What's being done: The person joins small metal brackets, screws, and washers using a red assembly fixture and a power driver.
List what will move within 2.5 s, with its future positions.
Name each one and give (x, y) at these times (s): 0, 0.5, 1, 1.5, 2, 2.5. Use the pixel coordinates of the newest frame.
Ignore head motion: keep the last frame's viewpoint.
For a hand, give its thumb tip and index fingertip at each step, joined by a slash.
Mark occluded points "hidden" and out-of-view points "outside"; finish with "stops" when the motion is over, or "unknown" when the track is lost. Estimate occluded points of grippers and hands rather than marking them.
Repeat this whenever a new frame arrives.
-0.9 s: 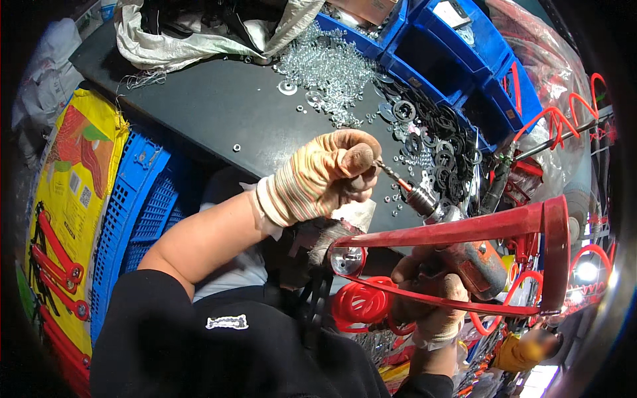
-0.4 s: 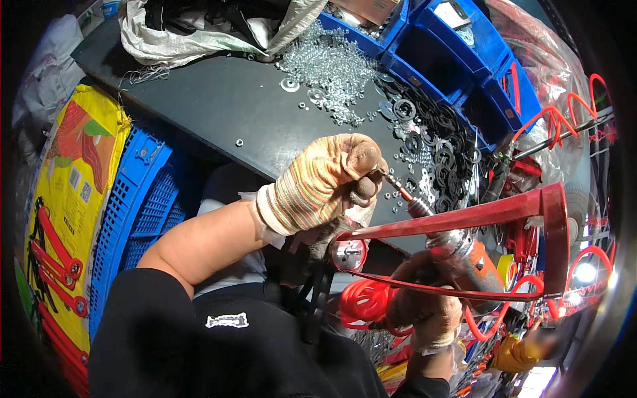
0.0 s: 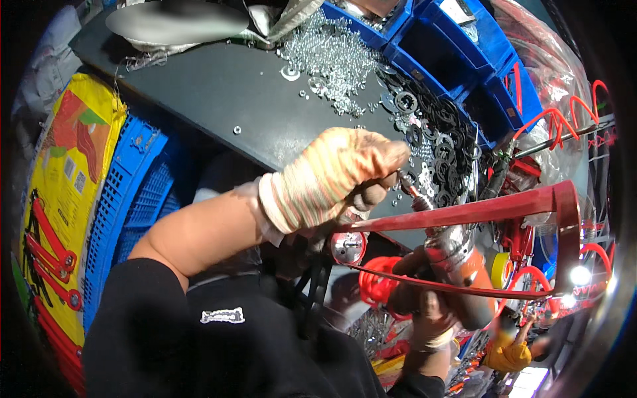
red caulking gun frame: (463, 244) (459, 254) (458, 242) (115, 98) (409, 61) (442, 83)
orange pneumatic power driver: (458, 267) (460, 279) (497, 244) (487, 237) stops
left hand: (401, 148)/(391, 172) (355, 266)/(369, 220) (345, 275)/(365, 231) (151, 209)/(217, 62) (261, 118)/(255, 112) (377, 31)/(370, 25)
right hand: (427, 294)/(418, 253) (457, 305)/(456, 284) (485, 294)/(482, 275) (373, 307)/(381, 278) (406, 242)/(388, 231) (388, 238)/(402, 196)

